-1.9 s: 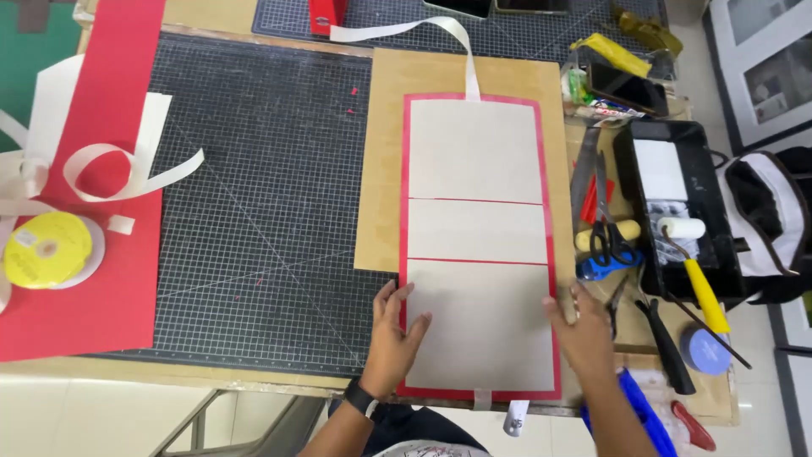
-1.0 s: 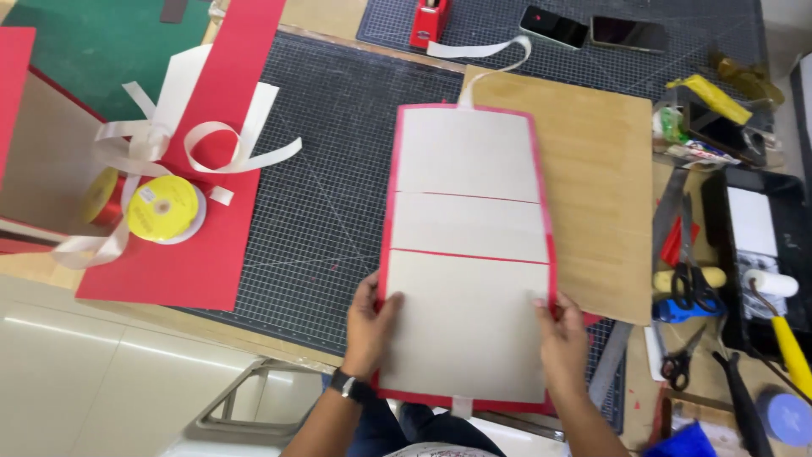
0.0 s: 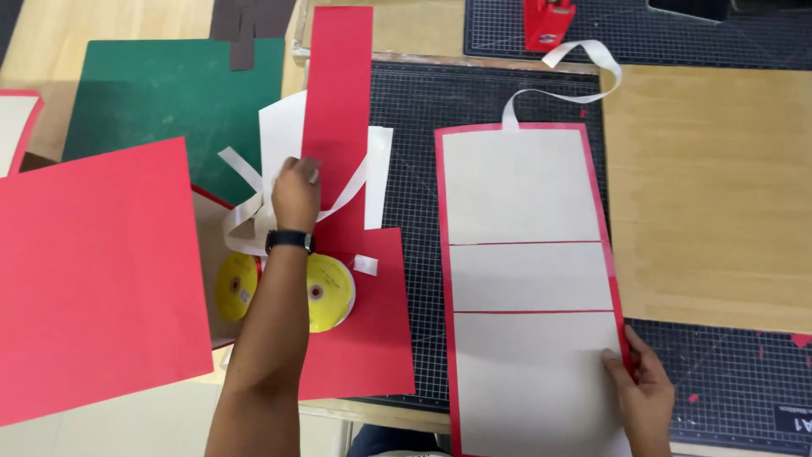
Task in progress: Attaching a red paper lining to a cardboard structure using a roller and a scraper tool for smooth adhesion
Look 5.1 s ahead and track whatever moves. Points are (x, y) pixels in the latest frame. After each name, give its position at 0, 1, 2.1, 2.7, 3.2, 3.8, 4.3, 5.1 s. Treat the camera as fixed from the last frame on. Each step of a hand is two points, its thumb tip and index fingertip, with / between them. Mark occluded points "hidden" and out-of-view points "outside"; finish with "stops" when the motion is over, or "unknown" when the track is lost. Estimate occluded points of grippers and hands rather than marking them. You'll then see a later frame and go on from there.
grey cardboard cover with red border and ribbon: (533, 286) (518, 294) (465, 306) stops
square red paper sheet: (362, 333) (362, 333) (367, 333) (375, 332) (501, 323) (490, 296) (518, 262) (515, 216)
yellow spool of white ribbon: (322, 292) (322, 292) (319, 290) (311, 284) (293, 288) stops
loose curled white ribbon piece: (332, 209) (309, 201) stops
left hand: (310, 179)/(318, 165) (306, 272)/(302, 249) (330, 331)/(296, 287) (315, 310)/(296, 280) (309, 335)/(324, 304) (388, 286)/(393, 267) (445, 253)/(432, 235) (449, 207)/(432, 184)
right hand: (607, 354)/(629, 328) (598, 372)/(625, 349) (365, 309)/(398, 280) (373, 326)/(387, 295) (569, 348)/(588, 307) (567, 313)/(577, 297) (594, 255)/(598, 248) (597, 200)/(600, 202)

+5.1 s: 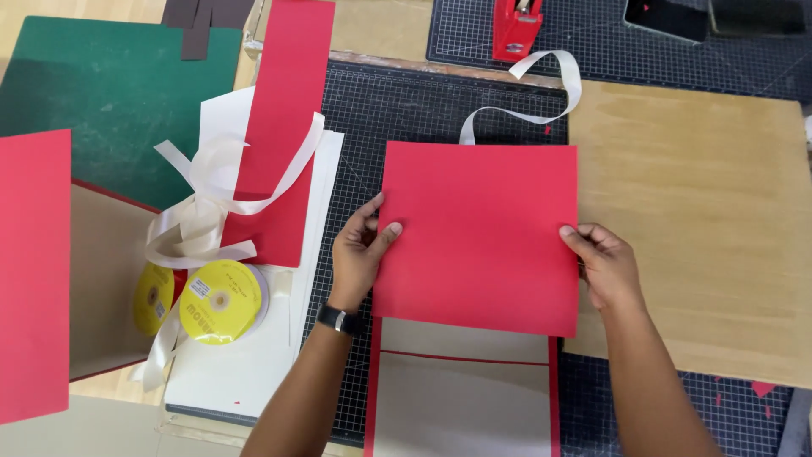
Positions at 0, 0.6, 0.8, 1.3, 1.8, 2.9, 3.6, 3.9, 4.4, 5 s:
grey cardboard cover with red border and ribbon: (466, 362) (464, 331) (462, 331) (452, 362) (444, 393) (446, 417) (453, 404) stops
square red paper sheet: (478, 237) (702, 256) (730, 409) outside outside outside (610, 420) (609, 416) (591, 410) (577, 408)
left hand: (396, 226)/(380, 199) (408, 422)/(418, 382) outside/(427, 409) outside/(411, 451) outside outside outside outside outside outside
right hand: (561, 230)/(565, 231) (724, 318)/(724, 322) (719, 379)/(700, 358) (672, 432)/(657, 432) outside outside (599, 447)/(584, 447) (599, 443)/(584, 442) (590, 439)/(576, 428) (593, 434)/(582, 426)

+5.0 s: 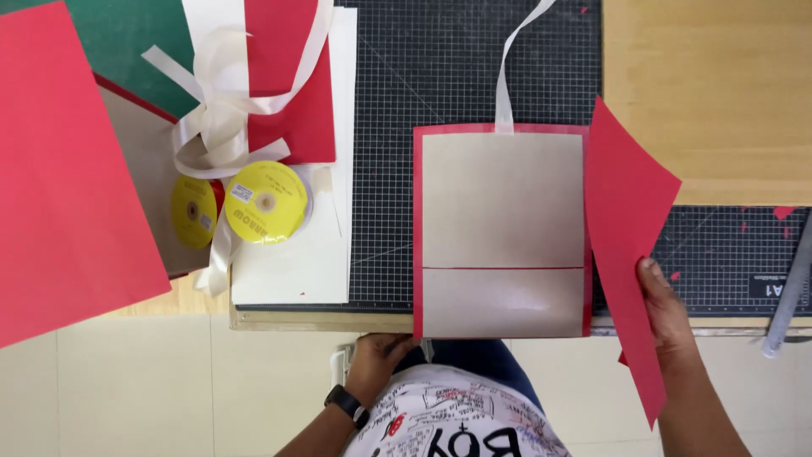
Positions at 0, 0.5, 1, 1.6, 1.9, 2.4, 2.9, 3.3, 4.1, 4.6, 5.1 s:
grey cardboard cover with red border and ribbon: (502, 267) (507, 259) (508, 256) (546, 324) stops
square red paper sheet: (625, 241) (626, 235) (618, 226) (609, 226) (537, 233) (522, 223) (529, 211) (520, 208) (532, 222) (527, 215) (526, 215)
left hand: (416, 342)/(421, 335) (421, 340)/(423, 337) (418, 340)/(424, 342) (406, 335)/(414, 325) (429, 226)/(426, 201) (434, 199)/(405, 171) (443, 202)/(437, 171) (439, 199)/(430, 171) (446, 192)/(436, 155) (439, 203)/(426, 174) (434, 202)/(423, 175)
right hand: (644, 258)/(629, 257) (648, 252)/(634, 254) (648, 250)/(637, 259) (658, 244)/(655, 249) (629, 225)/(632, 231) (621, 209)/(621, 218) (624, 208)/(621, 217) (646, 195)/(622, 208) (610, 203)/(597, 191) (606, 191)/(595, 185) (604, 186)/(594, 187)

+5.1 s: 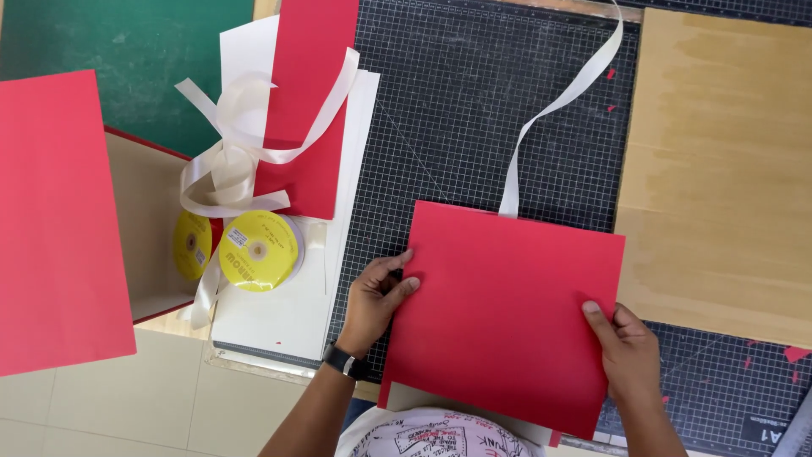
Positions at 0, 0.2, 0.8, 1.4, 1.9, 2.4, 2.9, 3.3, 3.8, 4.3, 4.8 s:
right hand: (590, 304)/(583, 299) (587, 304)/(581, 296) (587, 300)/(580, 295) (587, 300)/(581, 294) (580, 299)/(574, 303) (586, 293)/(570, 304) (585, 292)/(589, 294) (587, 289)/(591, 256) (589, 282)/(593, 250) stops

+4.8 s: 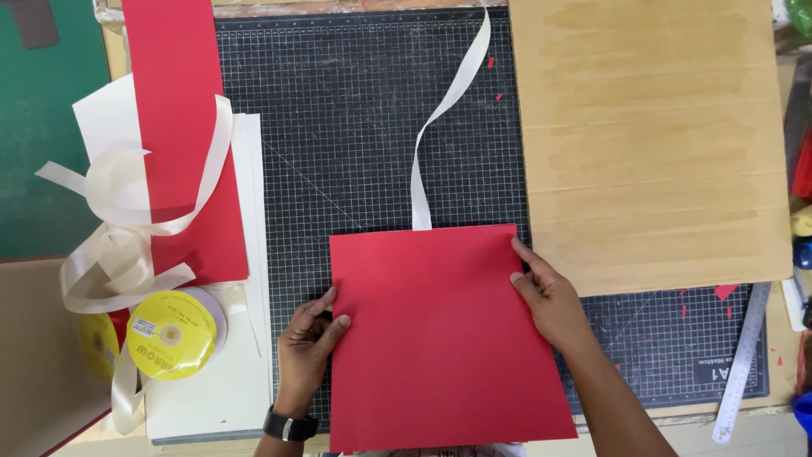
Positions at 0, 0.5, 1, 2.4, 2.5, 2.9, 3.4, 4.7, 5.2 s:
left hand: (345, 324)/(331, 292) (345, 324)/(332, 293) (345, 323)/(332, 291) (339, 271)/(335, 247) (341, 269)/(335, 246) (343, 268)/(336, 244) (335, 269)/(333, 246) (332, 271)/(317, 260) (328, 268)/(325, 261)

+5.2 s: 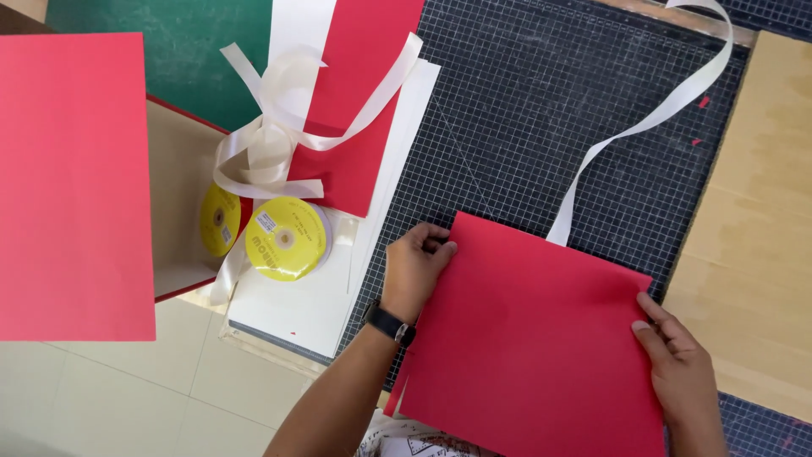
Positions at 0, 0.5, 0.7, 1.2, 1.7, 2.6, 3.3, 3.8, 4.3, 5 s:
square red paper sheet: (535, 343) (537, 343) (536, 342) (540, 345) (536, 354) (537, 359) (534, 358) (535, 358) (529, 358) (538, 359)
left hand: (453, 245)/(451, 237) (451, 243)/(453, 237) (450, 243)/(453, 238) (457, 248)/(443, 220) (514, 232)/(517, 227) (535, 255)/(528, 244) (536, 246)/(536, 247) (537, 242)/(538, 245) (530, 248)/(535, 242) (501, 231)/(516, 206)
right hand: (639, 322)/(638, 296) (638, 320)/(635, 296) (638, 318)/(635, 295) (641, 322)/(641, 297) (642, 323)/(639, 299) (642, 326)/(636, 301) (639, 326)/(635, 301) (640, 324)/(637, 301) (631, 336)/(636, 302) (638, 336)/(643, 297)

